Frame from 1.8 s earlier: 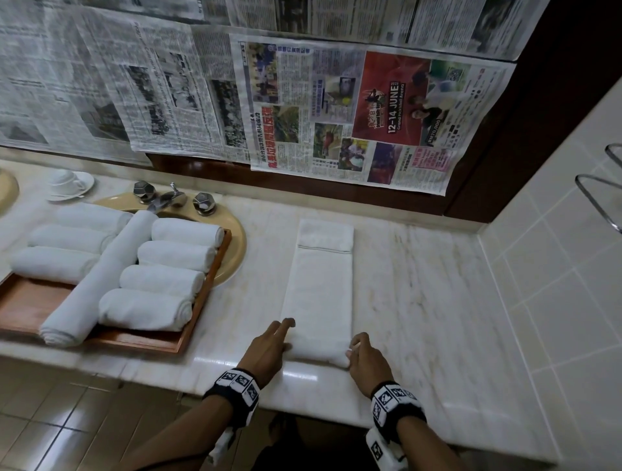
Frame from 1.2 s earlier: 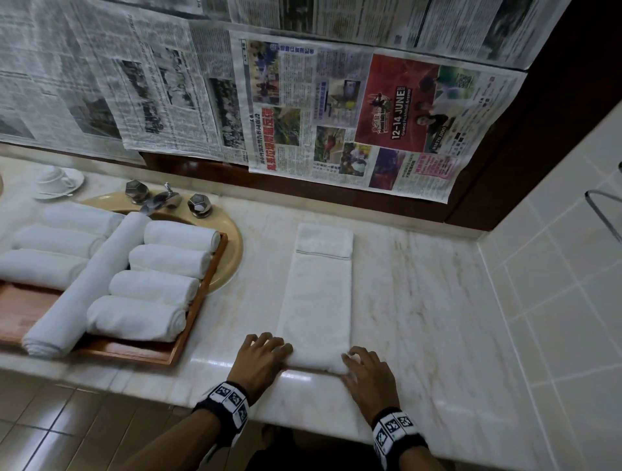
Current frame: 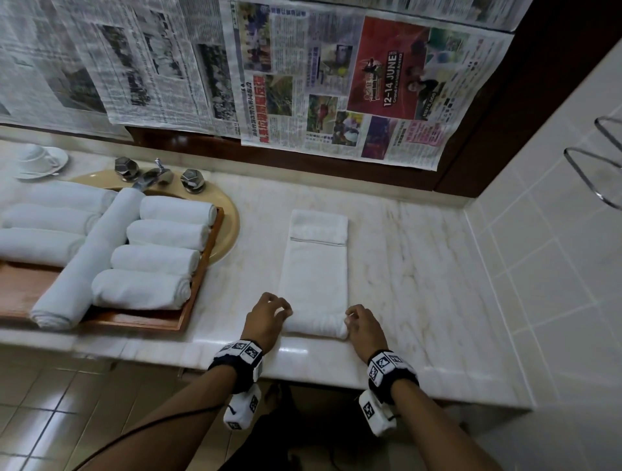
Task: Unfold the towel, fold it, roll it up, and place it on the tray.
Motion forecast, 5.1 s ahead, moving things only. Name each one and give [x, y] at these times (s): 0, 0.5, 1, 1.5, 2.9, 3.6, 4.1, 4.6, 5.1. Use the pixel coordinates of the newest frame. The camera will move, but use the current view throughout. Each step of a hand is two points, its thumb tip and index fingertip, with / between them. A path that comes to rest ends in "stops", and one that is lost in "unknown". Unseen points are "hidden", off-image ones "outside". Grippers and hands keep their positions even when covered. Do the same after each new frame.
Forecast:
white hand towel: [316, 278] [316, 279] [310, 294] [311, 296] [314, 295] [318, 301] [317, 299] [317, 313] [323, 307]
left hand: [288, 309]/[290, 312] [291, 315]/[291, 310] [286, 334]/[285, 326] [286, 356]/[289, 333] [285, 354]/[285, 328] [288, 329]/[290, 310] [290, 328]/[294, 304] [292, 331]/[292, 317] [317, 332]/[317, 310]
right hand: [349, 321]/[347, 317] [334, 343]/[338, 319] [335, 347]/[335, 335] [337, 335]/[344, 331] [337, 361]/[336, 332] [339, 331]/[342, 314] [341, 319]/[342, 313] [338, 342]/[339, 324] [342, 321]/[341, 312]

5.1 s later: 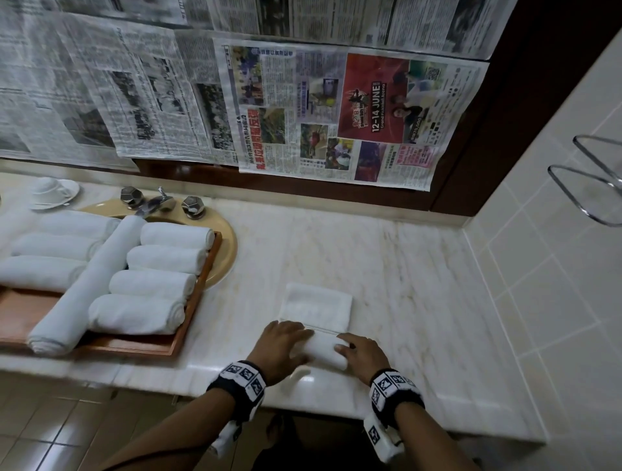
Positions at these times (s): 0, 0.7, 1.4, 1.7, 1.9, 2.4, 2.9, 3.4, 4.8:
white hand towel: [317, 330] [317, 337] [322, 316] [323, 315] [322, 318] [321, 315] [320, 303] [320, 300] [328, 281]
left hand: [309, 356]/[310, 333] [300, 365]/[311, 339] [304, 360]/[312, 336] [308, 355]/[315, 337] [309, 354]/[314, 342] [308, 373]/[313, 341] [308, 330]/[319, 316] [308, 341]/[315, 312] [324, 289]/[324, 273]
right hand: [335, 344]/[336, 336] [353, 347]/[338, 332] [364, 263]/[361, 265] [350, 307]/[350, 307] [332, 362]/[335, 342] [339, 343]/[334, 331] [334, 364]/[329, 334] [333, 333]/[332, 301] [336, 296]/[337, 276]

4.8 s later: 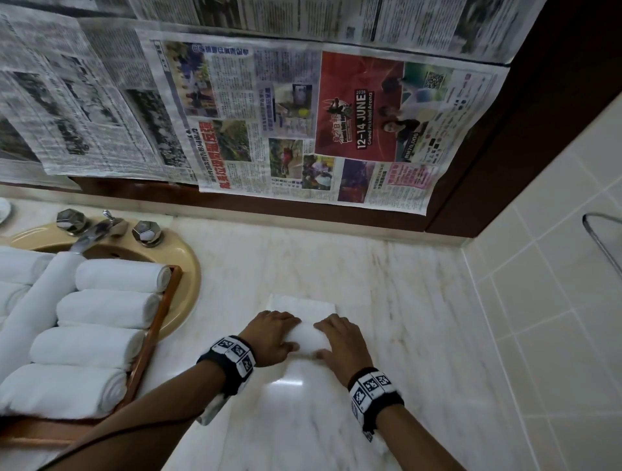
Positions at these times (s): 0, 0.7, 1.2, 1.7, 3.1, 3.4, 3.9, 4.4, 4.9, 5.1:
white hand towel: [305, 330] [310, 318] [312, 319] [313, 325] [26, 341] outside outside outside outside outside
left hand: [299, 343]/[301, 319] [307, 308]/[305, 300] [309, 316]/[298, 300] [306, 336]/[309, 305] [6, 366]/outside outside outside outside outside outside
right hand: [314, 351]/[315, 324] [323, 330]/[329, 306] [326, 331]/[331, 309] [326, 337]/[328, 317] [113, 341]/[119, 335] [78, 342]/[110, 317] [86, 339]/[121, 311] [87, 337]/[122, 311] [94, 345]/[153, 342] [97, 343]/[145, 340]

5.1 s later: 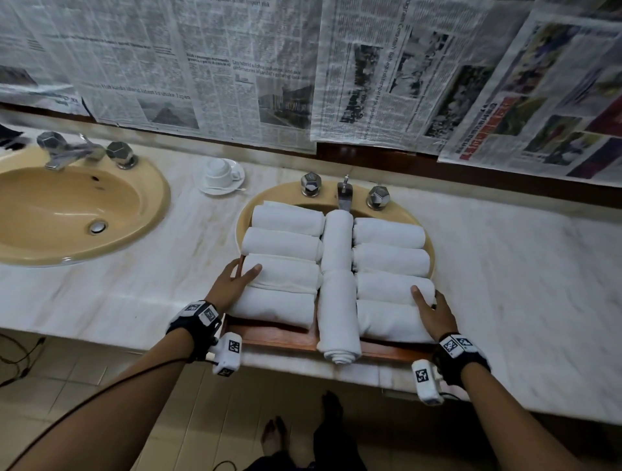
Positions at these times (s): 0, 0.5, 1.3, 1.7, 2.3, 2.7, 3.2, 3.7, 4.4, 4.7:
white hand towel: [273, 306] [273, 306] [273, 306] [273, 306] [303, 305] [397, 325] [528, 345] [578, 312] [604, 307] [601, 314]
wooden tray of rolled towels: [334, 286] [335, 286] [336, 285] [338, 285] [366, 285] [461, 310] [588, 340] outside outside outside
left hand: [261, 264]/[245, 259] [261, 266]/[251, 247] [267, 287]/[252, 262] [265, 288]/[250, 262] [291, 288]/[276, 260] [400, 309]/[378, 273] [544, 328]/[521, 289] [591, 290]/[571, 259] [616, 288]/[581, 256] [611, 298]/[577, 265]
right hand: [413, 287]/[427, 288] [417, 290]/[426, 281] [409, 314]/[424, 296] [412, 315]/[427, 298] [454, 326]/[471, 308] [567, 367]/[583, 350] outside outside outside outside

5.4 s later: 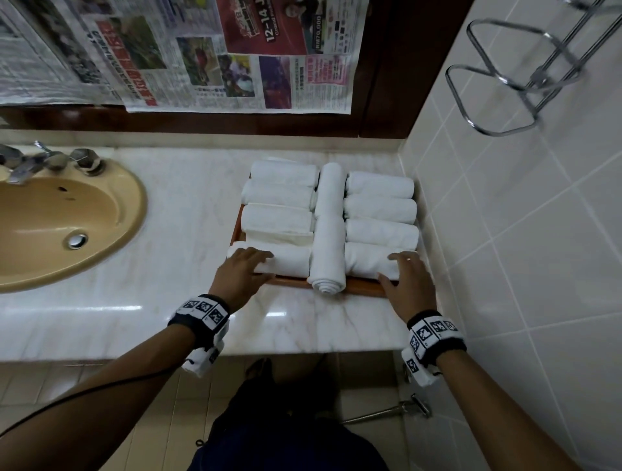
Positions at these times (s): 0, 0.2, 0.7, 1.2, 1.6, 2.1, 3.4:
white hand towel: [273, 258] [271, 258] [271, 246] [270, 247] [276, 244] [283, 220] [285, 215]
wooden tray of rolled towels: [328, 229] [327, 231] [328, 231] [327, 230] [331, 220] [335, 196] [336, 193]
left hand: [272, 274]/[272, 257] [275, 293]/[281, 276] [280, 300]/[278, 255] [265, 288]/[265, 291] [276, 270]/[280, 270] [287, 247]/[288, 246] [290, 241]/[288, 236]
right hand: [380, 275]/[391, 261] [363, 292]/[365, 280] [360, 303]/[363, 277] [371, 295]/[367, 289] [378, 283]/[376, 284] [385, 255]/[383, 259] [375, 252]/[378, 246]

